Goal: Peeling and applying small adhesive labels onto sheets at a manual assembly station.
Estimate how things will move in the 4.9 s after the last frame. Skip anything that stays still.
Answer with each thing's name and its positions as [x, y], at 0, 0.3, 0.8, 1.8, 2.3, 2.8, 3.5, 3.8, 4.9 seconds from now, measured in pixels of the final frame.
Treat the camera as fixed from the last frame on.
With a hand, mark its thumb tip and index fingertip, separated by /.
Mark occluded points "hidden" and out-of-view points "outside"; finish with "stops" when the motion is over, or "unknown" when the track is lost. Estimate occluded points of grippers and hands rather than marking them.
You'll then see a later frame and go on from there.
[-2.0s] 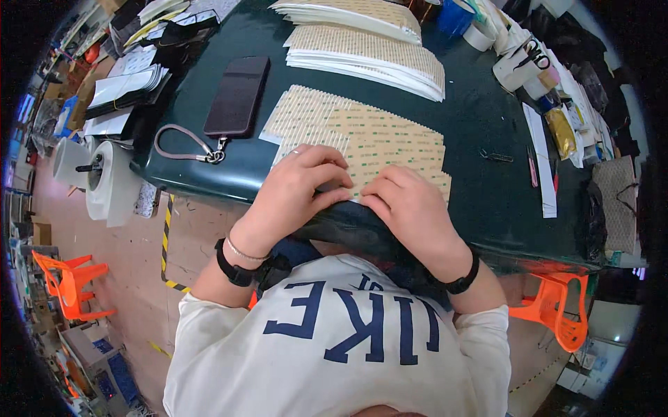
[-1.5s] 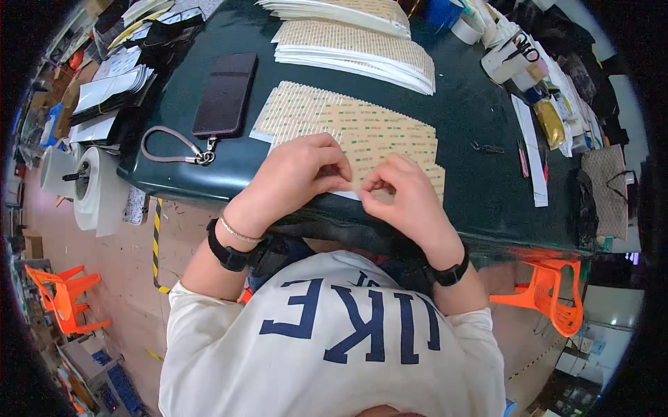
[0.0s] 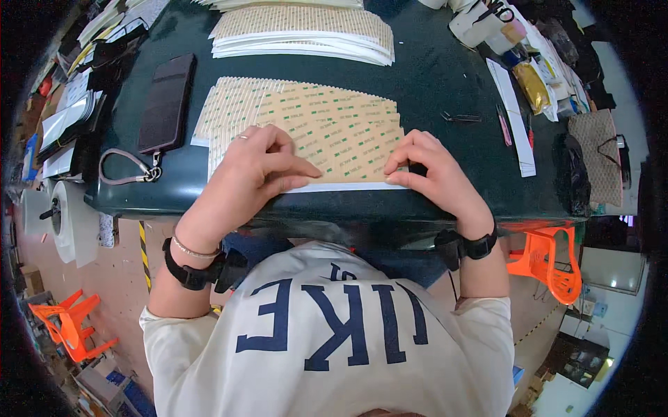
white backing sheet with adhesive strips: [308, 158] [301, 170] [267, 167] [274, 169] [273, 168] [283, 170] [285, 165] stops
tan adhesive waste layer: [347, 160] [340, 168] [337, 182] [333, 185] [333, 184] [331, 179] [335, 187] [333, 185] [311, 170]
left hand: [299, 183]/[305, 173] [281, 186]/[288, 171] [267, 225]/[279, 205] [294, 228]/[291, 193] [294, 233]/[292, 199] [294, 233]/[293, 199] [305, 238]/[312, 205] [306, 237]/[312, 204] [318, 240]/[330, 208]
right hand: [392, 183]/[396, 172] [383, 186]/[385, 175] [281, 184]/[284, 174] [284, 172]/[288, 165] [284, 172]/[288, 165] [302, 175]/[308, 166] [305, 179]/[309, 172] [307, 173]/[311, 166] [317, 174]/[324, 170]

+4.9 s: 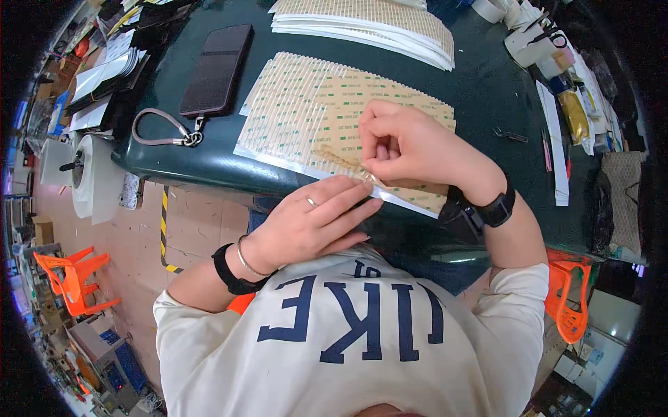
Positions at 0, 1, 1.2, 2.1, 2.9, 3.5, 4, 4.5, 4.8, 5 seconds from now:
white backing sheet with adhesive strips: [339, 154] [339, 156] [339, 158] [341, 153] [334, 154] [346, 142] [331, 151] [335, 152] stops
tan adhesive waste layer: [363, 162] [364, 163] [366, 164] [372, 162] [368, 161] [384, 152] [368, 160] stops
left hand: [357, 234]/[377, 204] [367, 232]/[390, 206] [366, 231]/[392, 207] [364, 234]/[389, 205] [368, 231]/[397, 208] [385, 232]/[405, 205] [379, 233]/[405, 208] stops
right hand: [369, 167]/[376, 163] [383, 187]/[386, 179] [385, 184]/[389, 177] [391, 174]/[394, 166] [401, 188]/[404, 178] [408, 177]/[414, 169] [414, 187]/[416, 180] [403, 186]/[409, 179] stops

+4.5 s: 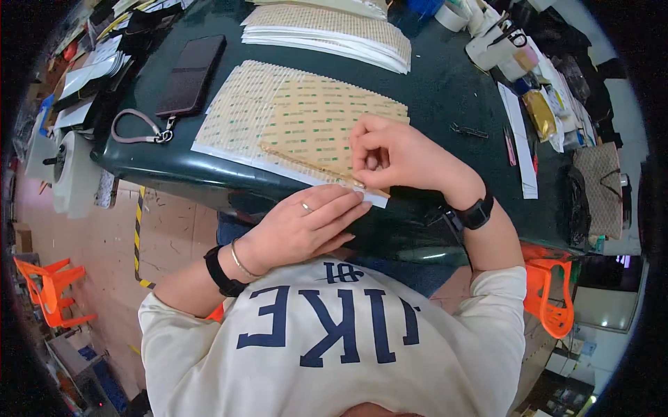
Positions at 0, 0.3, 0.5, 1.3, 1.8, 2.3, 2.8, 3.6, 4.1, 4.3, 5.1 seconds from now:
white backing sheet with adhesive strips: [292, 151] [293, 152] [293, 152] [293, 152] [294, 153] [294, 153] [297, 153] [299, 153] [301, 157] [309, 147] [310, 151]
tan adhesive waste layer: [327, 160] [326, 160] [326, 160] [326, 160] [326, 160] [327, 160] [330, 160] [328, 159] [330, 157] [342, 155] [338, 154]
left hand: [341, 233]/[365, 206] [342, 231]/[365, 204] [340, 234]/[363, 207] [342, 232]/[368, 206] [346, 234]/[375, 212] [349, 232]/[376, 202] [349, 231]/[378, 204] [347, 233]/[376, 204] [345, 247]/[381, 208] [335, 245]/[377, 214] [366, 244]/[393, 192]
right hand: [358, 181]/[364, 174] [359, 183]/[364, 175] [358, 183]/[364, 174] [372, 192]/[374, 184] [372, 185]/[375, 177] [383, 195]/[386, 189] [381, 193]/[383, 184] [378, 194]/[387, 178] [384, 150]/[383, 145] [399, 155]/[389, 157] [383, 156]/[390, 153]

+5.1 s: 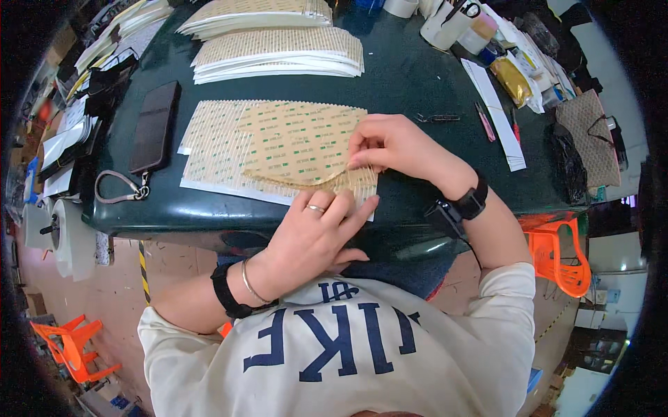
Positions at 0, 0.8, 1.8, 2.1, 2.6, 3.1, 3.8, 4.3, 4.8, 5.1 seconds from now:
white backing sheet with adhesive strips: [280, 177] [287, 181] [295, 190] [300, 195] [301, 198] [300, 197] [302, 192] [302, 194] [300, 186] [301, 183]
tan adhesive waste layer: [308, 173] [294, 180] [328, 183] [336, 181] [336, 188] [338, 190] [338, 182] [337, 182] [309, 124] [482, 41]
left hand: [354, 255]/[369, 200] [317, 250]/[325, 211] [347, 269]/[394, 239] [344, 276]/[391, 243] [336, 263]/[378, 253] [340, 261]/[385, 242] [337, 271]/[396, 232] [341, 268]/[398, 222] [346, 278]/[402, 220] [346, 273]/[400, 226]
right hand: [353, 166]/[360, 160] [297, 188]/[303, 180] [365, 192]/[368, 183] [367, 165]/[372, 160] [366, 181]/[367, 174] [392, 216]/[385, 194] [379, 168]/[382, 170] [378, 162]/[374, 167] [342, 53]/[339, 59] [493, 29]/[481, 23]

